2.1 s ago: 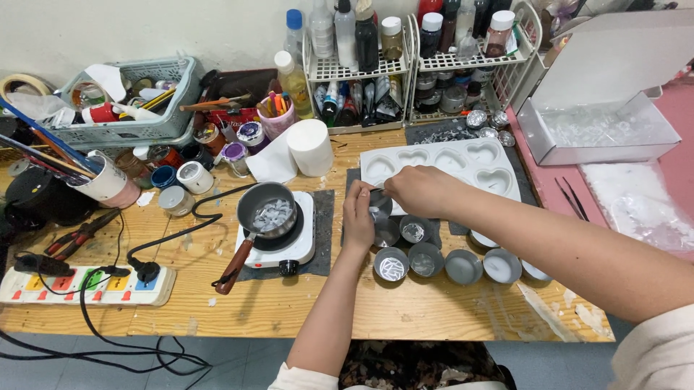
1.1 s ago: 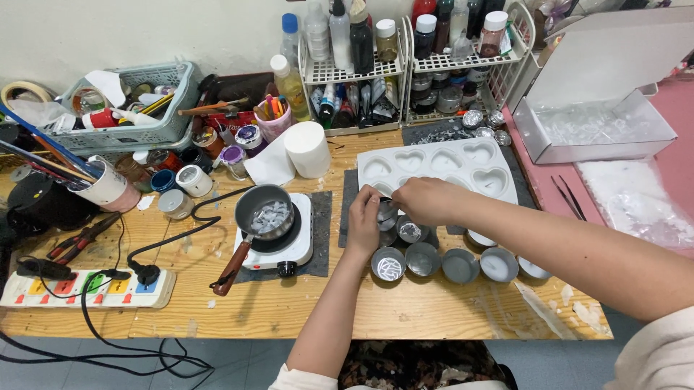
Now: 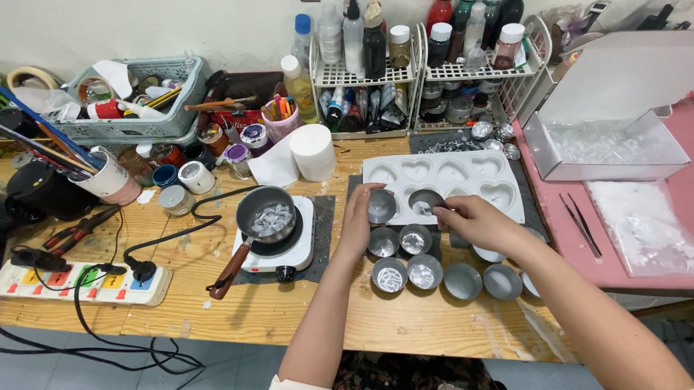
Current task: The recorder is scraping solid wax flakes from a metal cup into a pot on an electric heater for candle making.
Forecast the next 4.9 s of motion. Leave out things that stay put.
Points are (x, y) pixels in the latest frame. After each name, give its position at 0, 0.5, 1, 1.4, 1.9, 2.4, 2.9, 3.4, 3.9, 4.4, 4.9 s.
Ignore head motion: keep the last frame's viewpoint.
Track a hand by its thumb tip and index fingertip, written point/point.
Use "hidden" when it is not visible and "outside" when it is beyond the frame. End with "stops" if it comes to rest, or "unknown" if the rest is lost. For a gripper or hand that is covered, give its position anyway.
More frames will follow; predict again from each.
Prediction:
metal spoon: (436, 205) (405, 203) (277, 187) (395, 181) (379, 199) (377, 209) (380, 206) (385, 219) (386, 208) (278, 183) (278, 183)
small metal cup: (380, 206) (379, 211) (375, 197) (367, 202) (373, 206) (374, 212) (377, 217) (380, 216) (377, 204) (374, 184) hidden
left hand: (364, 188)/(384, 188) (360, 197)/(377, 194) (353, 192)/(368, 185) (342, 192)/(361, 181) (347, 190)/(370, 187) (353, 195)/(375, 202) (361, 197)/(381, 204) (361, 198)/(383, 201) (354, 191)/(374, 192) (352, 193)/(360, 178) (357, 190)/(360, 178)
right hand: (435, 213)/(444, 227) (406, 206)/(407, 224) (294, 189)/(299, 185) (406, 184)/(415, 185) (409, 210)/(400, 188) (404, 211)/(403, 202) (410, 216)/(398, 211) (389, 223)/(403, 239) (392, 213)/(406, 231) (306, 184)/(310, 180) (289, 185)/(307, 178)

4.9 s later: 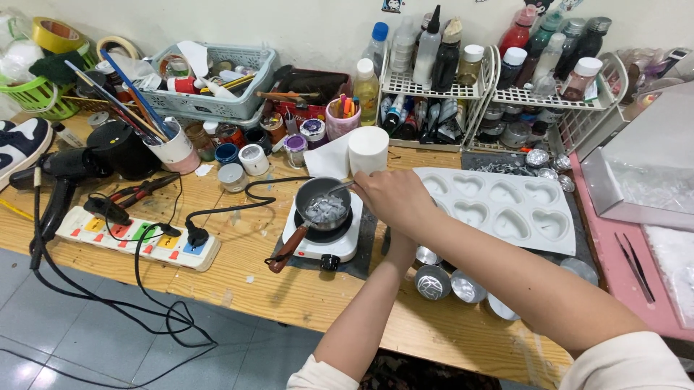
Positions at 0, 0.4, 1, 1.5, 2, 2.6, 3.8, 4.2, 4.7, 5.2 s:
metal spoon: (342, 186) (346, 186) (347, 185) (348, 185) (398, 170) (530, 216) (502, 222) (512, 225) (526, 239) (499, 246)
small metal cup: hidden hidden hidden hidden (426, 218) (436, 223) (448, 220) (481, 228) (524, 254) (526, 279)
left hand: (409, 207)/(412, 195) (412, 206)/(409, 195) (412, 203)/(409, 195) (414, 205)/(411, 195) (407, 201)/(426, 202) (413, 205)/(432, 206) (416, 203)/(434, 205) (455, 228)/(460, 215) (461, 241)/(464, 229) (455, 252)/(448, 249)
right hand: (352, 190)/(370, 186) (348, 187)/(377, 186) (344, 203)/(385, 190) (348, 199)/(381, 188) (399, 186)/(425, 177) (521, 217)/(497, 229) (519, 231)/(511, 233) (495, 245)/(499, 240) (516, 247)/(537, 248) (499, 257)/(515, 251)

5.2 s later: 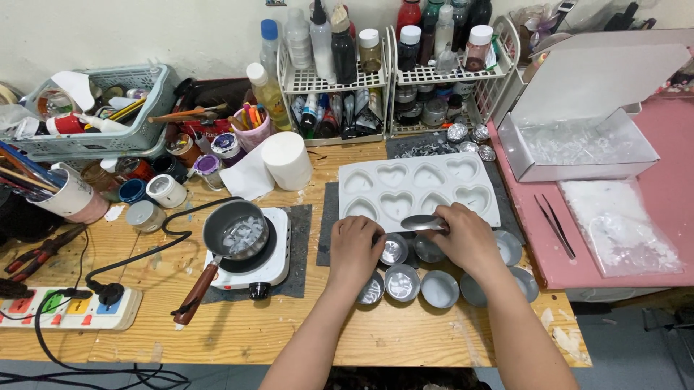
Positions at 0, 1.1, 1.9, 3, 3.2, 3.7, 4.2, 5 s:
metal spoon: (425, 223) (257, 251) (344, 159) (421, 227) (434, 216) (398, 220) (393, 226) (393, 228)
small shiny metal cup: (393, 249) (249, 219) (303, 194) (426, 256) stops
small metal cup: hidden (247, 237) (317, 213) (354, 215) (358, 217) (366, 226) stops
left hand: (385, 238)/(378, 236) (321, 219)/(319, 202) (338, 215)/(296, 197) (376, 229)/(348, 196) (379, 231)/(353, 198) (385, 238)/(362, 203) (383, 237)/(359, 203) (383, 244)/(365, 208)
right hand: (427, 233)/(440, 224) (259, 228)/(257, 223) (320, 189)/(326, 188) (423, 223)/(411, 200) (422, 219)/(417, 210) (406, 218)/(397, 217) (394, 226)/(395, 225) (398, 235)/(397, 226)

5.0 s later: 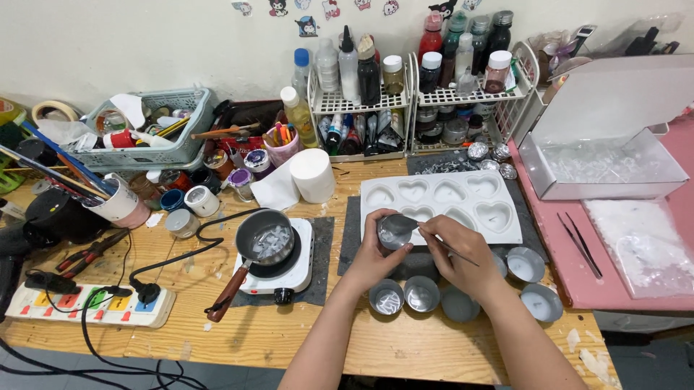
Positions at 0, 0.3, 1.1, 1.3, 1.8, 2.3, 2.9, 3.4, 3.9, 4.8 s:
metal spoon: (421, 231) (418, 234) (352, 194) (278, 220) (447, 189) (518, 197) (512, 232) (540, 218) (517, 226) (466, 249)
small metal cup: (394, 232) (396, 235) (397, 239) (410, 235) (420, 256) stops
small wax-lined metal cup: (460, 304) (460, 304) (460, 304) (460, 304) (460, 304) (460, 304) (462, 314) (442, 247) (402, 224) (396, 224)
left hand: (409, 248)/(393, 214) (411, 251)/(398, 216) (416, 249)/(395, 219) (413, 253)/(405, 216) (426, 276)/(414, 235) (425, 271)/(419, 240) (473, 347)/(461, 291) (453, 271)/(446, 224) (410, 229)/(403, 207) (392, 219)/(400, 206)
right hand: (425, 238)/(424, 229) (422, 242)/(420, 234) (348, 192)/(355, 194) (284, 222)/(280, 215) (463, 189)/(452, 185) (544, 192)/(524, 193) (521, 201)/(522, 188) (520, 206)/(522, 177) (522, 206)/(482, 200) (443, 236)/(438, 221)

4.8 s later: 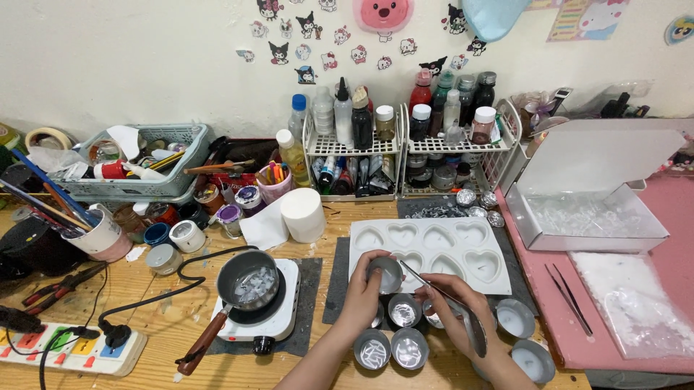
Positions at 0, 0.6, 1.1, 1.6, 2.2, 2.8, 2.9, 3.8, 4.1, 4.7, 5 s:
metal spoon: (453, 305) (457, 314) (443, 316) (443, 310) (437, 330) (428, 342) (433, 329) (432, 325) (436, 337) (429, 339) (426, 338)
small wax-lined metal cup: (384, 274) (386, 277) (386, 277) (396, 273) (399, 279) (390, 283) stops
left hand: (379, 269)/(388, 256) (383, 272)/(390, 261) (381, 270)/(388, 259) (378, 262)/(394, 254) (379, 267)/(399, 261) (369, 264)/(396, 268) stops
right hand: (430, 291)/(425, 274) (424, 299)/(418, 290) (419, 303)/(419, 292) (422, 293)/(426, 288) (416, 307)/(418, 298) (408, 330)/(406, 321) (406, 320)/(405, 310) (409, 303)/(409, 297) (408, 321)/(403, 316) (403, 327)/(400, 317) (406, 322)/(399, 311)

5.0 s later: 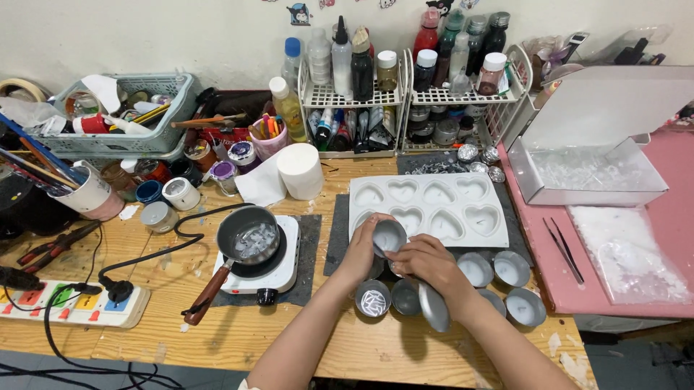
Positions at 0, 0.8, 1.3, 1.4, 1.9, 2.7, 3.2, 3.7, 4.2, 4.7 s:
metal spoon: (425, 289) (429, 286) (431, 278) (422, 286) (425, 297) (427, 285) (422, 306) (433, 292) (420, 298) (429, 299)
right hand: (405, 275)/(399, 265) (403, 278)/(396, 269) (406, 261)/(408, 257) (402, 270)/(399, 262) (397, 286)/(392, 278) (401, 266)/(401, 263) (400, 281)/(390, 274) (398, 274)/(395, 271) (402, 275)/(389, 266) (396, 286)/(389, 281)

